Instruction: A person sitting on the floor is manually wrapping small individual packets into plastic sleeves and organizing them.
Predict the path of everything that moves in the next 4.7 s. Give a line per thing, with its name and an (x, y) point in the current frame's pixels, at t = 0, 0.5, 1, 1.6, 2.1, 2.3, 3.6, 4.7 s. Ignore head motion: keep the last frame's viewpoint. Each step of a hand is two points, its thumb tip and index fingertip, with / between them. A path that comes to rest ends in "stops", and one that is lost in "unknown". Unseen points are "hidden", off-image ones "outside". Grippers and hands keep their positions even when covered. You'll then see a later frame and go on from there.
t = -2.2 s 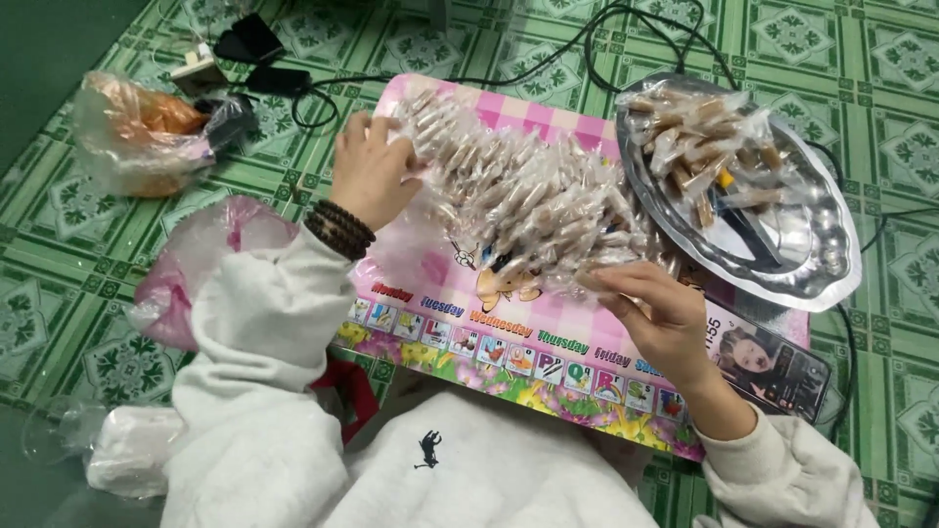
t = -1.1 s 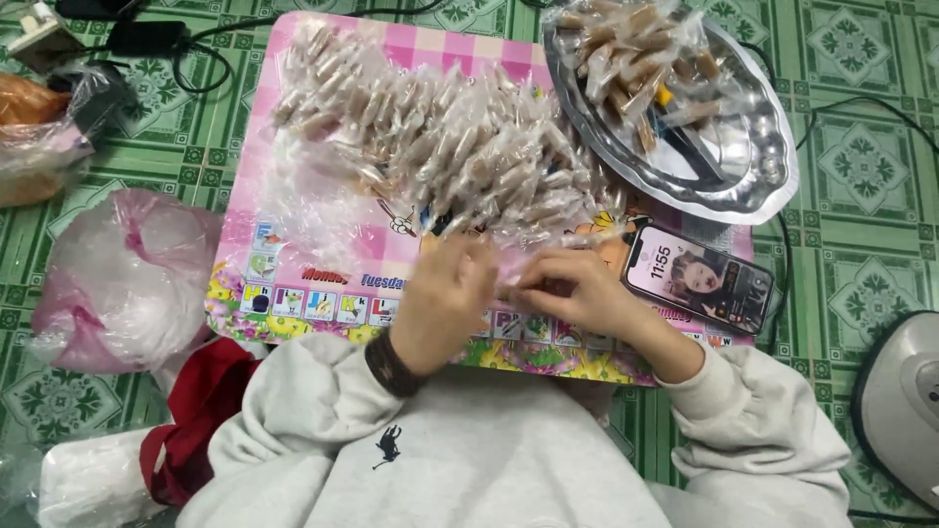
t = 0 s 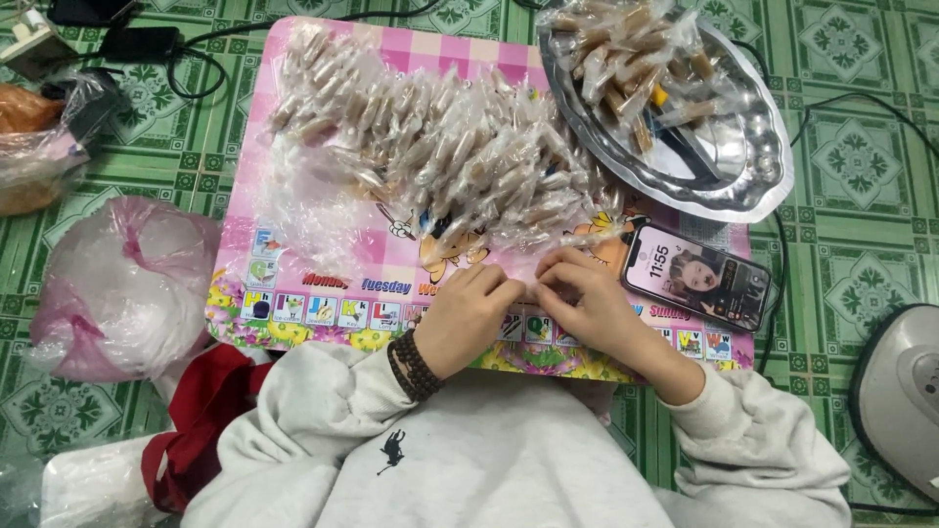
brown candy stick in clear film: (528, 293) (523, 290) (523, 287) (523, 285) (526, 280) (524, 292) (511, 275) (425, 228)
clear plastic wrapper sheet: (524, 274) (523, 273) (523, 272) (524, 272) (526, 274) (524, 292) (511, 275) (425, 228)
left hand: (512, 291)/(520, 289) (512, 288)/(518, 283) (511, 282)/(512, 276) (514, 273)/(506, 279) (518, 279)/(510, 270) (513, 292)/(505, 288) (485, 280)/(487, 304) (416, 228)/(392, 254)
right hand: (535, 293)/(537, 295) (529, 297)/(526, 286) (524, 293)/(525, 279) (529, 298)/(527, 279) (532, 292)/(534, 268) (538, 297)/(530, 285) (534, 275)/(513, 251) (439, 227)/(424, 212)

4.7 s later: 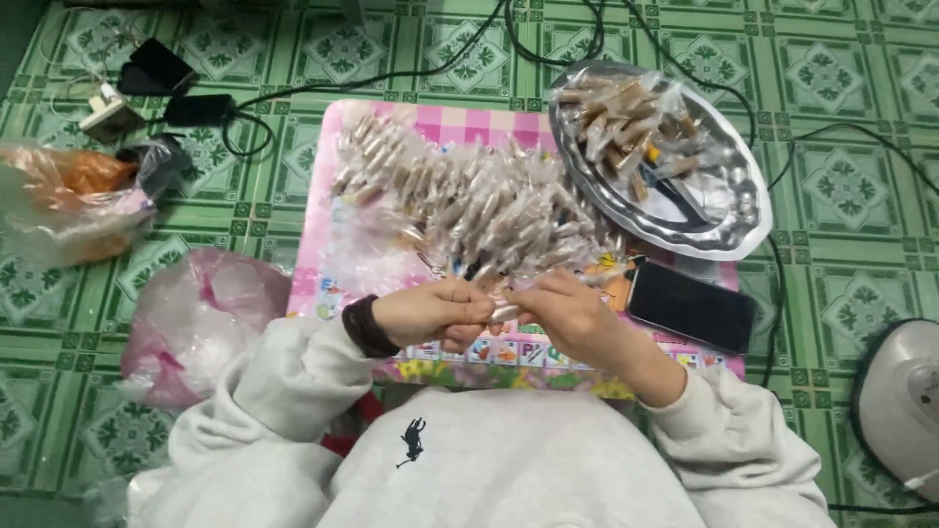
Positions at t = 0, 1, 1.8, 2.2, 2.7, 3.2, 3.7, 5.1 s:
brown candy stick in clear film: hidden hidden (572, 268) (542, 281) (473, 331) (493, 339) (540, 343) (563, 327)
left hand: (492, 305)/(477, 329) (437, 419)/(427, 417) (439, 397)/(440, 394) (428, 397)/(436, 396) (456, 329)/(466, 322) (475, 336)/(482, 328) (535, 359)/(537, 342) (505, 348)/(504, 346)
right hand: (513, 308)/(502, 297) (655, 136)/(679, 139) (566, 292)/(582, 248) (534, 306)/(546, 265) (470, 358)/(475, 323) (491, 367)/(489, 312) (522, 351)/(533, 331) (571, 339)/(581, 332)

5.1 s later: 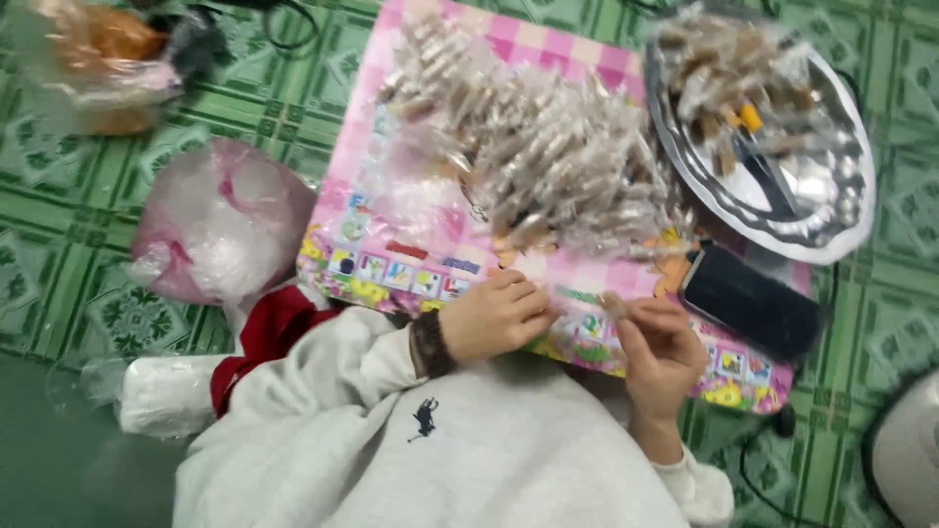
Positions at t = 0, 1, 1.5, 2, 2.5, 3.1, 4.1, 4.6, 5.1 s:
brown candy stick in clear film: (615, 307) (576, 312) (579, 308) (582, 307) (585, 306) (590, 305) (596, 296) (597, 299) (599, 260)
clear plastic wrapper sheet: (569, 308) (575, 307) (579, 303) (583, 297) (587, 296) (592, 295) (597, 292) (597, 299) (599, 260)
left hand: (553, 315)/(551, 313) (552, 325)/(566, 292) (568, 351)/(579, 300) (566, 309)/(583, 305) (559, 305)/(583, 298) (576, 303)/(585, 299) (595, 279)/(601, 279) (600, 292)/(585, 289) (598, 232)/(614, 258)
right hand: (621, 321)/(635, 316) (587, 322)/(584, 315) (585, 316)/(588, 308) (570, 342)/(586, 314) (597, 311)/(600, 296) (587, 315)/(590, 307) (599, 302)/(604, 289) (600, 301)/(602, 296) (628, 258)/(604, 249)

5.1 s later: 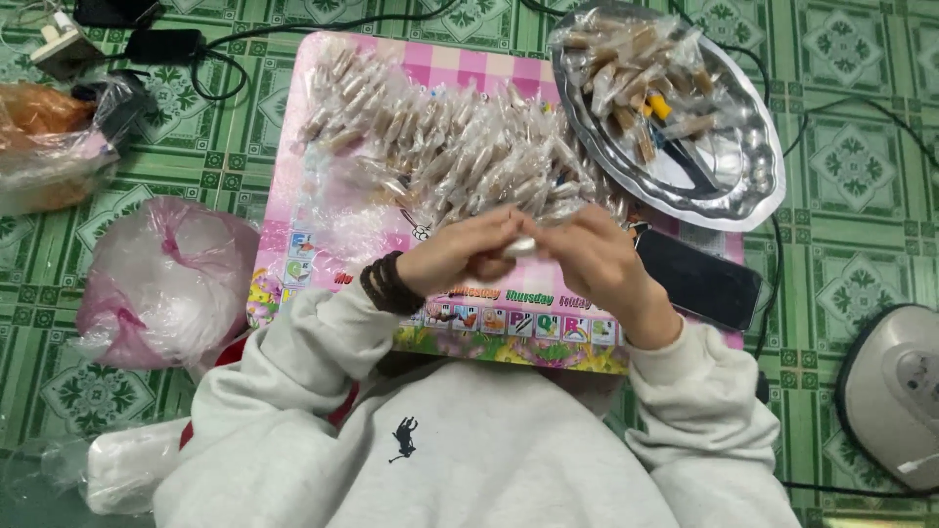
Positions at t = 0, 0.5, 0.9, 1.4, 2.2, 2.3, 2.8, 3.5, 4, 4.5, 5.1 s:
brown candy stick in clear film: (521, 243) (535, 218) (539, 230) (545, 212) (545, 214) (541, 219) (552, 210) (534, 210) (500, 156) hidden hidden
clear plastic wrapper sheet: (521, 243) (535, 218) (539, 230) (545, 212) (545, 214) (541, 219) (552, 210) (534, 210) (500, 156) hidden hidden
left hand: (515, 218)/(536, 240) (530, 213)/(519, 212) (532, 213)/(520, 257) (541, 214)/(523, 207) (534, 218)/(520, 230) (523, 205)/(530, 231) (534, 226)/(546, 200) (517, 210)/(527, 177) (497, 159)/(495, 121) (627, 338)/(623, 282) (652, 321)/(664, 309)
right hand: (546, 237)/(523, 232) (557, 219)/(541, 215) (547, 224)/(537, 217) (565, 190)/(558, 210) (554, 212)/(547, 215) (552, 220)/(543, 213) (566, 199)/(551, 201) (561, 200)/(549, 197) (576, 184)/(570, 174) (595, 150)/(591, 148) (662, 139)/(683, 138)

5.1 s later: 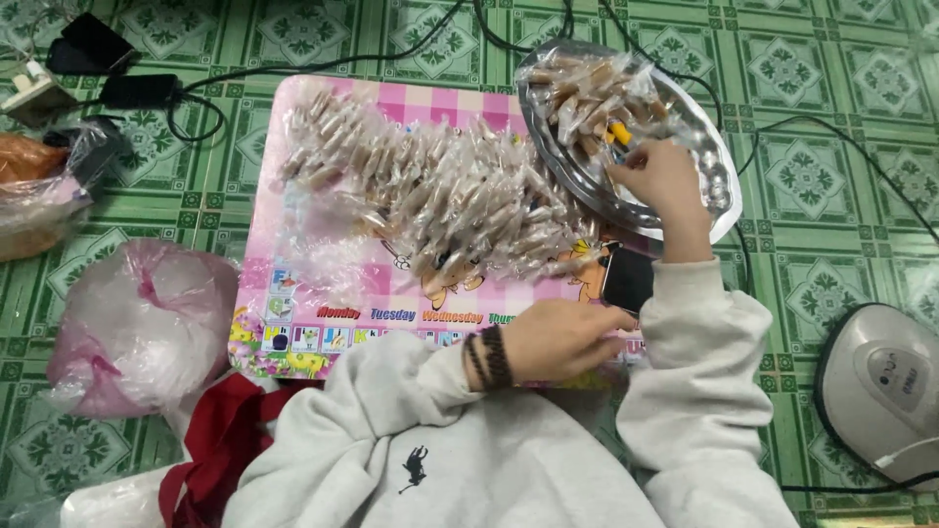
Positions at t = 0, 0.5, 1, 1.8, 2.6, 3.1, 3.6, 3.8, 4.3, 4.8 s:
brown candy stick in clear film: (606, 158) (592, 155) (501, 228) (493, 230) (502, 228) (515, 228) (510, 236) (509, 233) (504, 232) (236, 251)
left hand: (615, 343)/(626, 330) (525, 215)/(528, 191) (497, 216)/(500, 208) (475, 203)/(456, 162) (492, 222)/(485, 217) (501, 241)/(511, 216) (494, 231)/(507, 222) (495, 233)/(507, 220) (498, 256)/(496, 233) (241, 253)/(233, 246)
right hand: (612, 172)/(631, 170) (591, 174)/(602, 157) (510, 236)/(504, 223) (503, 246)/(500, 218) (514, 242)/(503, 226) (523, 233)/(512, 223) (520, 253)/(515, 216) (507, 246)/(510, 224) (510, 238)/(525, 231) (387, 311)/(377, 298)

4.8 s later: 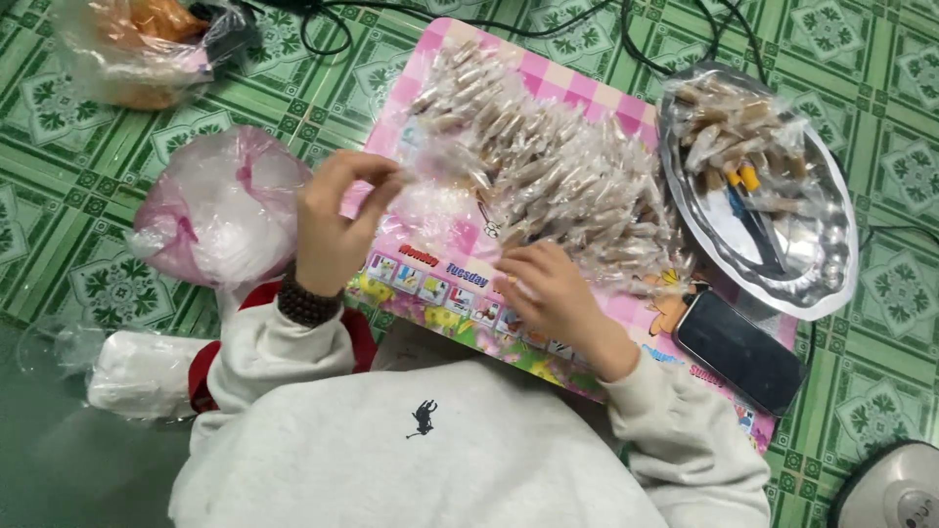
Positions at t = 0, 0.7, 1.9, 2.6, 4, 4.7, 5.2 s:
brown candy stick in clear film: (402, 177) (381, 180) (438, 210) (586, 316) (587, 322) (586, 326) (588, 317)
clear plastic wrapper sheet: hidden (432, 206) (478, 229) (590, 312) stops
left hand: (404, 180)/(402, 171) (379, 181)/(376, 173) (437, 206)/(436, 199) (575, 312)/(585, 306) (568, 329)/(582, 319) (579, 317)/(578, 315) (581, 314)/(593, 297)
right hand: (497, 281)/(493, 266) (440, 233)/(438, 210) (491, 234)/(494, 240) (596, 342)/(598, 332) (599, 324)/(604, 313) (587, 326)/(592, 325) (588, 324)/(590, 316)

